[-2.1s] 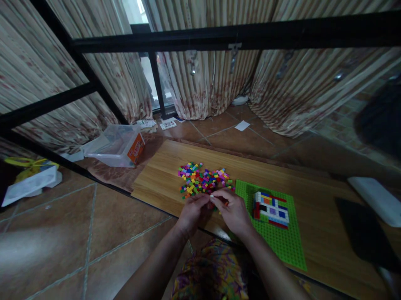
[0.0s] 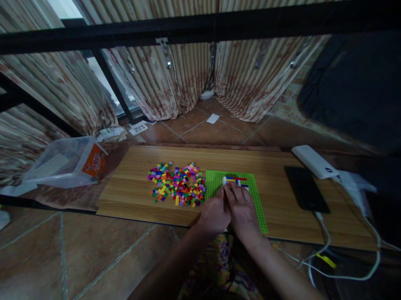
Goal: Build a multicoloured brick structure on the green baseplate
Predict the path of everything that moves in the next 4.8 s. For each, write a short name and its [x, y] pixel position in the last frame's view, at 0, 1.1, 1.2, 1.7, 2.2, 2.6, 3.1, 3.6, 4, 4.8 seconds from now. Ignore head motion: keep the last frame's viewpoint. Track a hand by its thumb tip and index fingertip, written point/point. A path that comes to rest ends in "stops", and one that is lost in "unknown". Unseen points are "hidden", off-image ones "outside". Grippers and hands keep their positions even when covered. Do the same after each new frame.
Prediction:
small white brick: hidden [217, 219] [217, 217] [223, 211] [222, 196] [225, 189] hidden hidden hidden hidden
small white brick: hidden [217, 226] [217, 225] [213, 225] hidden hidden hidden hidden [213, 210] [219, 208]
left hand: [231, 205]/[231, 190] [208, 193]/[221, 199] [209, 196]/[220, 202] [225, 210]/[223, 217] [223, 194]/[223, 201] [226, 198]/[228, 190] [228, 201]/[227, 189] [226, 202]/[225, 191] [209, 190]/[217, 194] [223, 207]/[219, 203]
right hand: [230, 201]/[223, 186] [222, 215]/[214, 211] [222, 216]/[215, 212] [226, 215]/[222, 210] [226, 199]/[222, 196] [227, 189]/[225, 189] [229, 186]/[229, 184] [230, 185]/[229, 184] [233, 206]/[228, 201] [223, 214]/[216, 210]

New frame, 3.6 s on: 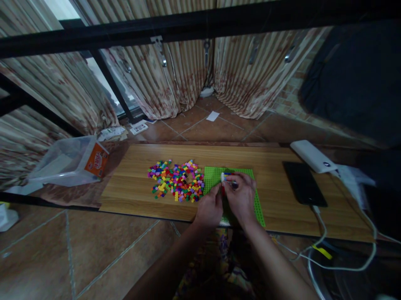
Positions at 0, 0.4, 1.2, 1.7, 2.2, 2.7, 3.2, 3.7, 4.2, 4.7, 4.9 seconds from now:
small white brick: hidden [210, 205] [216, 203] [219, 202] [221, 189] [223, 190] [223, 187] hidden hidden hidden hidden
left hand: [224, 196]/[223, 186] [206, 185]/[215, 189] [220, 201]/[216, 198] [220, 202]/[219, 198] [218, 200]/[221, 188] [220, 202]/[224, 187] [221, 203]/[224, 187] [208, 212]/[213, 203] [190, 210]/[194, 208] [202, 206]/[205, 209] [196, 201]/[198, 199]
right hand: [227, 181]/[226, 179] [229, 200]/[224, 195] [220, 208]/[213, 204] [222, 205]/[218, 202] [224, 188]/[222, 189] [232, 188]/[227, 184] [231, 196]/[222, 188] [225, 205]/[217, 198] [201, 197]/[198, 200] [204, 207]/[199, 206] [204, 204]/[199, 203]

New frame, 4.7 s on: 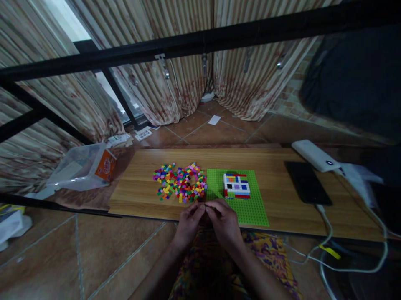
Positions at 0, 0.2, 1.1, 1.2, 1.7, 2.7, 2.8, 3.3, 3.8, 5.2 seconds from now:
small black brick: [204, 205] [203, 202] [202, 198] [205, 201] hidden hidden hidden hidden [250, 193] [252, 195]
small dark brick: hidden hidden hidden hidden [204, 201] [221, 195] [221, 194] [225, 190] [223, 191] [238, 193]
left hand: [205, 206]/[208, 210] [199, 202]/[201, 200] [185, 186]/[191, 185] [186, 185]/[192, 186] [205, 201]/[208, 199] [226, 193]/[224, 192] [226, 194]/[224, 191] [222, 189]/[225, 198] [226, 192]/[225, 192] [237, 194]/[238, 195]
right hand: [207, 208]/[202, 206] [207, 204]/[202, 203] [206, 199]/[202, 199] [208, 202]/[203, 202] [225, 218]/[219, 217] [254, 221]/[247, 219] [254, 220]/[247, 217] [258, 194]/[253, 193] [254, 195]/[250, 193] [257, 198]/[252, 196]

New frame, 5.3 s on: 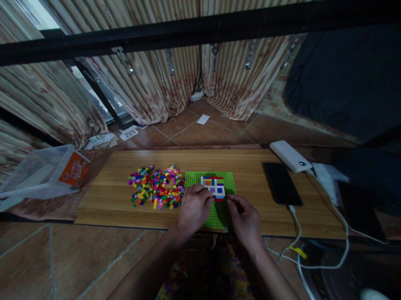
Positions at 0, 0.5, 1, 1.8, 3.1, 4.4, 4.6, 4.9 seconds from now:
small black brick: [227, 197] hidden hidden hidden hidden [221, 203] [212, 198] [207, 197]
left hand: [212, 198]/[213, 199] [211, 197]/[211, 199] [211, 197]/[212, 203] [190, 203]/[195, 204] [162, 181]/[166, 180] [165, 186]/[166, 185] [163, 183]/[164, 184] [182, 192]/[186, 189]
right hand: [229, 200]/[227, 197] [217, 192]/[224, 190] [215, 193]/[223, 188] [212, 193]/[223, 188] [229, 191]/[230, 190] [225, 207]/[224, 201] [218, 205]/[215, 199] [214, 201]/[212, 197]

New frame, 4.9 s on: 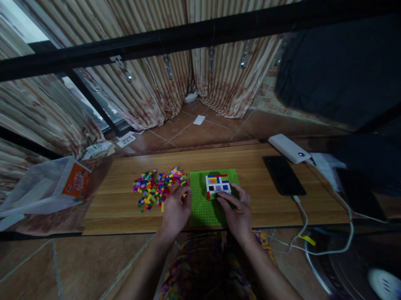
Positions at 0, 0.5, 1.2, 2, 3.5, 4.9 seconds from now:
small purple brick: hidden hidden hidden hidden [163, 220] [233, 201]
left hand: [189, 192]/[192, 190] [215, 209]/[217, 196] [217, 214]/[216, 195] [222, 219]/[221, 195] [159, 225]/[164, 216] [164, 190]/[168, 186]
right hand: [222, 199]/[219, 195] [224, 198]/[223, 196] [225, 197]/[225, 197] [233, 201]/[234, 196] [164, 219]/[164, 219] [234, 204]/[233, 201]

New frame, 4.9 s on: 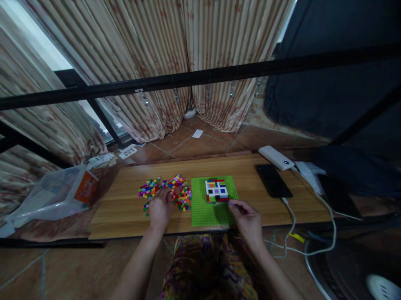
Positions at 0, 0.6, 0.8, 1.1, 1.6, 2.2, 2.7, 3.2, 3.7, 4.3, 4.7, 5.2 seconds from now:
small purple brick: [230, 202] [222, 196] [221, 196] [222, 197] [224, 195] [227, 196] hidden hidden hidden hidden hidden hidden
left hand: [169, 194]/[171, 191] [142, 200]/[141, 196] [132, 197]/[131, 192] [132, 196]/[133, 193] [134, 196]/[135, 192] stops
right hand: [231, 204]/[230, 203] [227, 198]/[222, 197] [224, 199]/[220, 198] [224, 200]/[222, 197] [223, 195]/[225, 194] [225, 196]/[228, 193] [175, 207]/[175, 206] [168, 205]/[167, 207] [177, 193]/[175, 193] [182, 192]/[178, 193] [187, 196]/[185, 197] [183, 201]/[182, 205]

